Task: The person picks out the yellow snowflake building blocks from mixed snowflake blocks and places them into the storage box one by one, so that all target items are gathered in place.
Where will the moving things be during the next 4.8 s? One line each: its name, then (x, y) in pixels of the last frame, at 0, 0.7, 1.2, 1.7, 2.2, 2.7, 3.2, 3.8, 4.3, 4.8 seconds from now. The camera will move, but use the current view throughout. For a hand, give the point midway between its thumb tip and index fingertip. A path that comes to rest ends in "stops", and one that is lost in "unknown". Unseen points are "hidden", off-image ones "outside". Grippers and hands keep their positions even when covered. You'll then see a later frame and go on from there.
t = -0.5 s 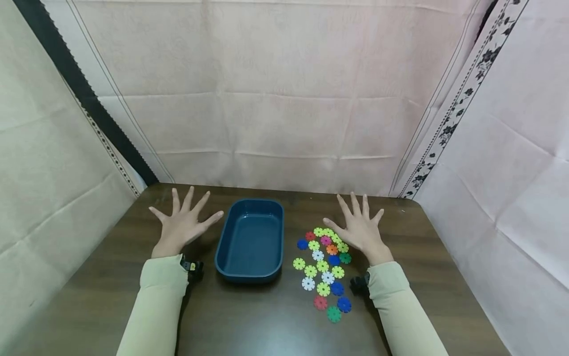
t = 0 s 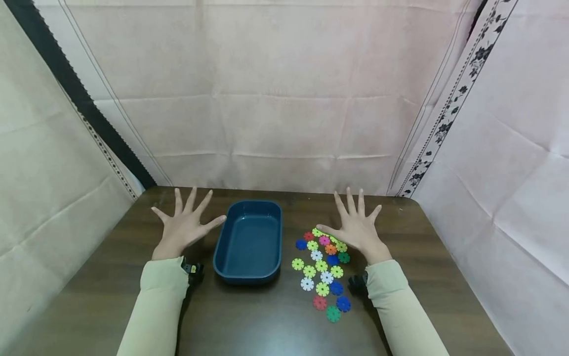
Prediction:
yellow snowflake block: (326, 235) (326, 235) (328, 228) (319, 207) (244, 212) (249, 228) stops
left hand: (214, 204) (225, 208) (231, 212) (233, 216) (234, 217) stops
right hand: (326, 208) (327, 216) (326, 228) (315, 203) (243, 207) (246, 216) (309, 212) (317, 229) (318, 231) (319, 225)

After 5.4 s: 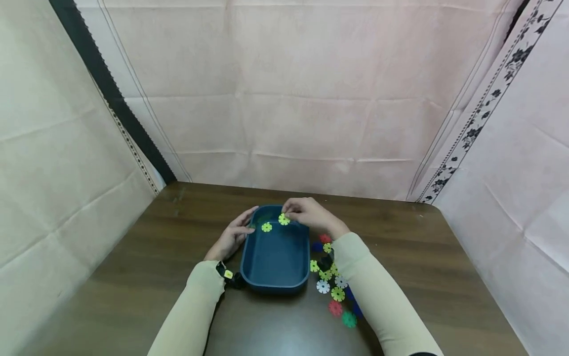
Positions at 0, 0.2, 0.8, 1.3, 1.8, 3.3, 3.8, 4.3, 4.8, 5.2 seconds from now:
yellow snowflake block: (284, 219) (282, 224) (279, 230) stops
right hand: (284, 215) (279, 218) (275, 219) (301, 213) (362, 229) (352, 237) (352, 237) (352, 236) (354, 234) (355, 228)

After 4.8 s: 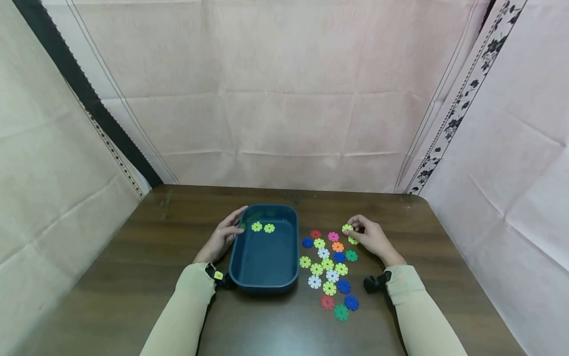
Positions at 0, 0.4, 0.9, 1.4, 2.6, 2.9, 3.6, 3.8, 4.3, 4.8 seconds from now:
yellow snowflake block: (347, 228) (345, 225) (290, 219) (280, 229) stops
right hand: (344, 229) (345, 223) (288, 216) (273, 226) (355, 218) (352, 224) (351, 240) (351, 240) (350, 240) (353, 234)

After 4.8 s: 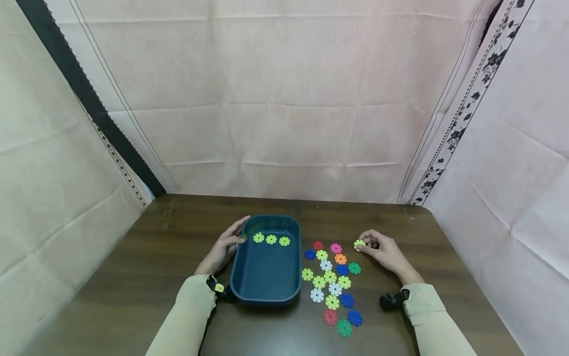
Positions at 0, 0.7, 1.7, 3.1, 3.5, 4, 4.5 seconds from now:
yellow snowflake block: (359, 244) (359, 246) (356, 242) (259, 244) (257, 251) stops
right hand: (357, 244) (357, 244) (354, 239) (257, 240) (259, 239) (296, 235) (330, 244)

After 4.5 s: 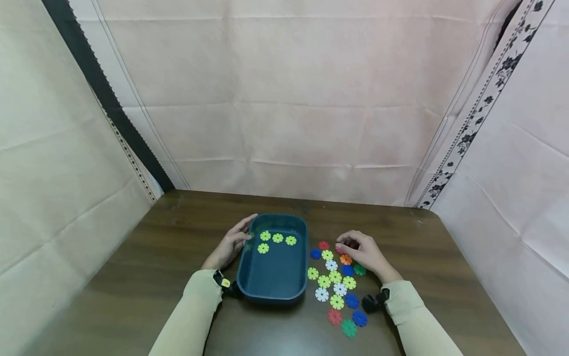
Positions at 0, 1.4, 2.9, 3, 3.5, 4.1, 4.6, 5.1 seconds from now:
yellow snowflake block: (327, 255) (329, 250) (332, 244) (332, 245) (319, 230) (280, 243) (279, 247) (278, 248)
right hand: (335, 244) (327, 251) (330, 244) (329, 244) (317, 231) (276, 240) (274, 242) (278, 235)

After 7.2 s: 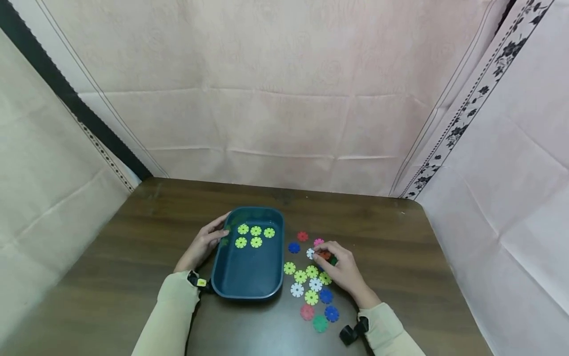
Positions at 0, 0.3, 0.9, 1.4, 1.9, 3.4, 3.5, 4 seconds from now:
yellow snowflake block: (289, 268) (289, 268) (289, 268) (290, 266) (290, 263) (295, 254) (298, 248) (269, 240)
right hand: (311, 256) (301, 262) (291, 271) (289, 271) (286, 267) (293, 254) (295, 251) (263, 242)

